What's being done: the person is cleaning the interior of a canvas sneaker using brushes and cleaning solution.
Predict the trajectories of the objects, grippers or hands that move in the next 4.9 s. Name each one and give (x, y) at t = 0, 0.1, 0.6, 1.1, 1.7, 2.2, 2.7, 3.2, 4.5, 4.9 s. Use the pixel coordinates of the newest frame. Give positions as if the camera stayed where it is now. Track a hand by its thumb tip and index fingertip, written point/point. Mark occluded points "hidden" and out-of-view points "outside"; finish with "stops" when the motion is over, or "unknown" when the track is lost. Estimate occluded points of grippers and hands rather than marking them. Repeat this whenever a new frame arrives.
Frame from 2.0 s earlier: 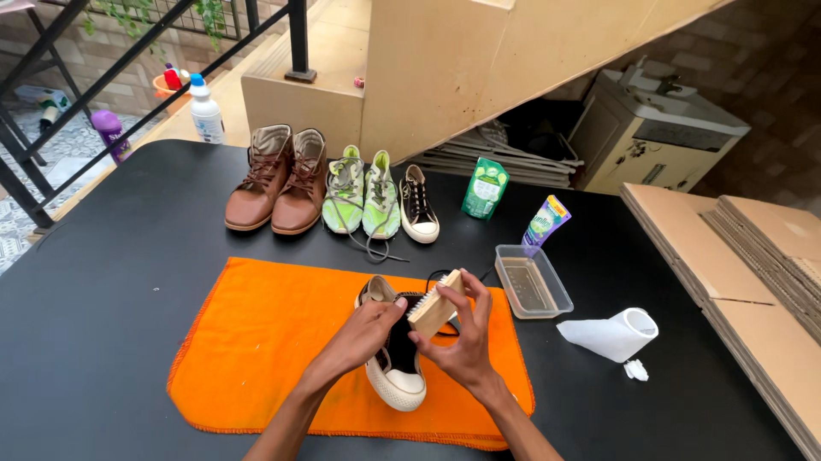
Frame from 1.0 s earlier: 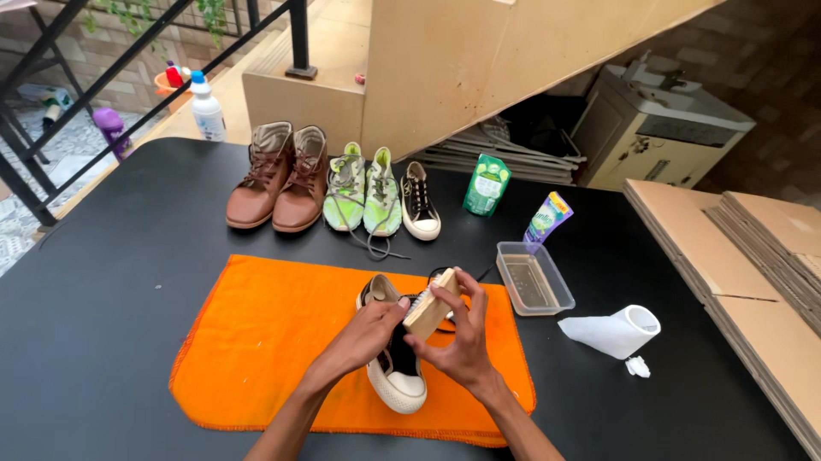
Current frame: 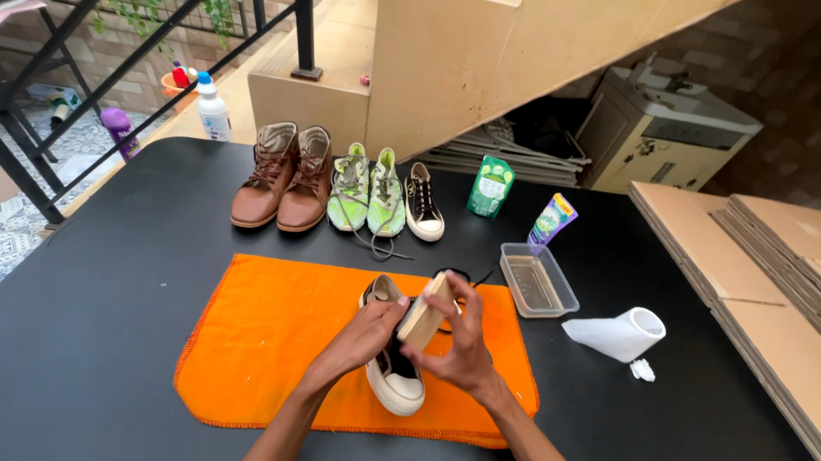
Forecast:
unlaced black canvas sneaker: (391, 351) (394, 352) (390, 352) (395, 347) (394, 346) (398, 346) (398, 341) (400, 343) (363, 359) (343, 359)
wooden block scrub brush: (426, 312) (437, 303) (422, 318) (436, 301) (436, 302) (454, 291) (434, 303) (449, 296) (491, 277) (497, 277)
left hand: (409, 298)/(391, 332) (411, 298)/(390, 328) (412, 295)/(389, 327) (407, 297)/(389, 327) (399, 287)/(402, 331) (403, 291)/(417, 330) (395, 285)/(412, 317) (396, 281)/(406, 321) (379, 316)/(381, 329) (339, 327)/(333, 343)
right hand: (401, 346)/(423, 297) (409, 338)/(433, 289) (401, 352)/(423, 299) (407, 335)/(433, 287) (426, 329)/(443, 278) (439, 314)/(459, 273) (428, 324)/(443, 278) (438, 316)/(452, 280) (498, 282)/(490, 260) (532, 268)/(492, 261)

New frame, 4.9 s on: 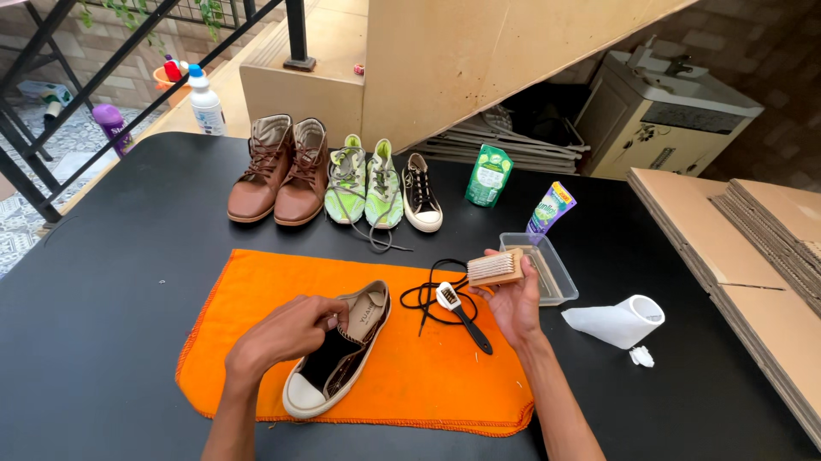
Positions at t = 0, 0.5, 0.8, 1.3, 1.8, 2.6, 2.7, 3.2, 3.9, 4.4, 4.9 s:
unlaced black canvas sneaker: (340, 352) (341, 354) (351, 355) (348, 355) (346, 355) (342, 356) (342, 355) (342, 353) (346, 348) (391, 349) (403, 322)
wooden block scrub brush: (494, 268) (486, 271) (483, 272) (478, 276) (477, 277) (478, 276) (478, 276) (474, 277) (437, 299) (457, 292) (462, 292)
left hand: (335, 320)/(330, 337) (350, 333)/(349, 337) (363, 318)/(374, 312) (354, 297)/(365, 294) (366, 290)/(366, 293) (371, 286)/(377, 285) (369, 289)/(376, 280) (334, 348)/(345, 340) (372, 347)/(358, 346) (397, 338)/(406, 325) (389, 314)/(390, 312)
right hand: (529, 258)/(489, 251) (517, 261)/(482, 252) (516, 261)/(477, 254) (510, 265)/(472, 258) (509, 267)/(471, 258) (508, 268)/(471, 258) (508, 268)/(471, 258) (503, 269)/(467, 260) (454, 298)/(435, 281) (443, 302)/(453, 273) (464, 290)/(453, 271)

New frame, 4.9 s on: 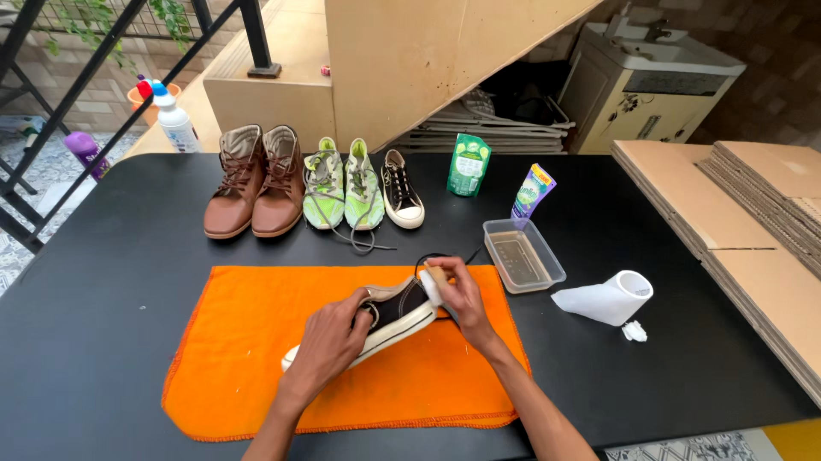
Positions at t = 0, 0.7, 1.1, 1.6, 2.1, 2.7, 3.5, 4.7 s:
unlaced black canvas sneaker: (378, 320) (393, 320) (352, 324) (378, 350) (401, 359) (381, 359) (400, 347) (411, 358)
wooden block scrub brush: (434, 284) (439, 294) (425, 296) (464, 286) stops
left hand: (363, 314)/(365, 312) (361, 312)/(361, 326) (327, 310)/(340, 326) (335, 331)/(339, 347) (388, 373)/(385, 369) (373, 332)/(364, 319) (375, 315)/(390, 293) (377, 266)/(383, 283)
right hand: (436, 282)/(426, 264) (442, 283)/(407, 281) (426, 302)/(417, 275) (450, 299)/(456, 270) (462, 312)/(454, 290) (386, 347)/(391, 330) (427, 328)/(408, 323) (403, 272)/(404, 294)

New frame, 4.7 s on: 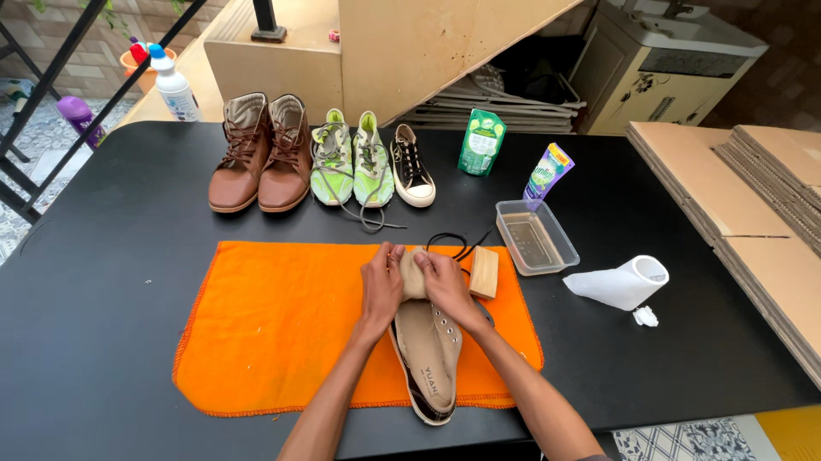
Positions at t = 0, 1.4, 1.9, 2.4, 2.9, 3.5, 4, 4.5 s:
wooden block scrub brush: (484, 273) (483, 269) (488, 263) (495, 258) (498, 245) (502, 259) stops
small black-handled brush with white head: (480, 307) (480, 307) (480, 307) (480, 307) (480, 307) (465, 290) (485, 272) (580, 227)
left hand: (393, 246)/(398, 263) (417, 273)/(417, 274) (413, 270)/(412, 259) (397, 264)/(396, 253) (396, 268)/(394, 259) (396, 267)/(393, 255) (399, 263)/(400, 267) (403, 265)/(404, 265)
right hand: (419, 253)/(418, 275) (474, 275)/(484, 278) (468, 286)/(491, 271) (491, 276)/(503, 259) (501, 259)/(507, 249) (466, 289)/(483, 291) (491, 285)/(495, 281) (566, 242)/(568, 236)

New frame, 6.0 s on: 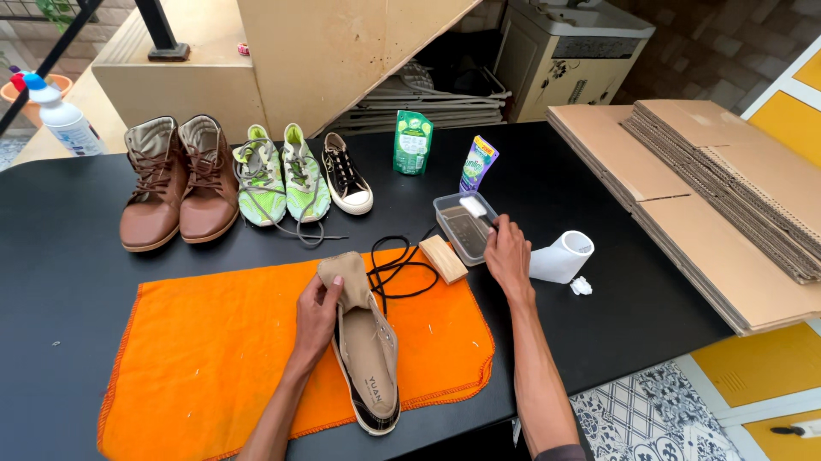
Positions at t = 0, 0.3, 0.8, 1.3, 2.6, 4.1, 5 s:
unlaced black canvas sneaker: (363, 346) (356, 348) (317, 354) (321, 357) (330, 360) stops
small black-handled brush with white head: (485, 219) (484, 219) (482, 220) (419, 270) (369, 266) (369, 270) (376, 267)
left hand: (338, 278)/(344, 274) (324, 277)/(327, 270) (300, 275)/(297, 267) (306, 276)/(306, 269) (316, 275)/(327, 271) (307, 274)/(315, 280) (305, 274)/(313, 279)
right hand: (491, 232)/(493, 228) (490, 233)/(491, 229) (490, 235)/(491, 229) (435, 274)/(433, 270) (381, 280)/(373, 275) (382, 280)/(377, 277) (390, 279)/(382, 276)

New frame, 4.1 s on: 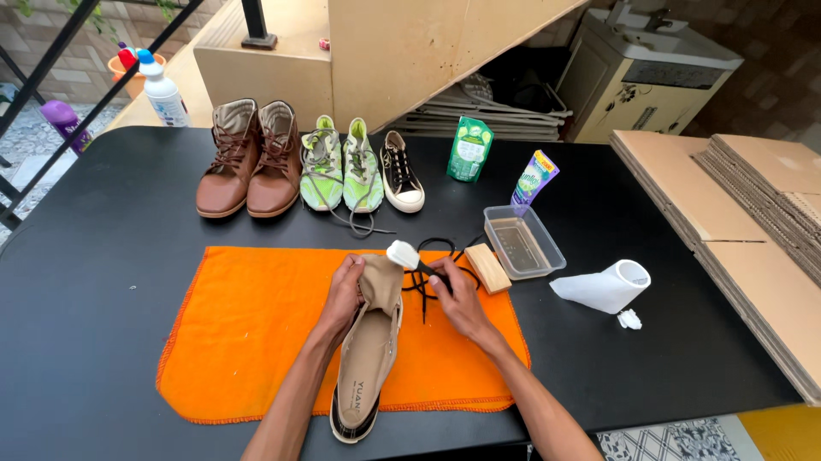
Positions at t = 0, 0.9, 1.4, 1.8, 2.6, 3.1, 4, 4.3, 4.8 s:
small black-handled brush with white head: (421, 266) (427, 265) (410, 277) (401, 272) (411, 260) (397, 275) (403, 276) (410, 269) (399, 280)
left hand: (358, 262)/(364, 269) (356, 262)/(362, 268) (361, 263)/(368, 269) (366, 266)/(378, 262) (376, 289)/(387, 266) (372, 287)/(381, 266) (369, 286)/(379, 260) (368, 287)/(378, 260) (360, 288)/(368, 257)
right hand: (432, 278)/(426, 275) (439, 278)/(432, 274) (424, 282)/(419, 277) (417, 280)/(410, 277) (424, 274)/(417, 269) (411, 283)/(407, 275) (417, 282)/(411, 277) (423, 279)/(418, 276) (413, 289)/(409, 283)

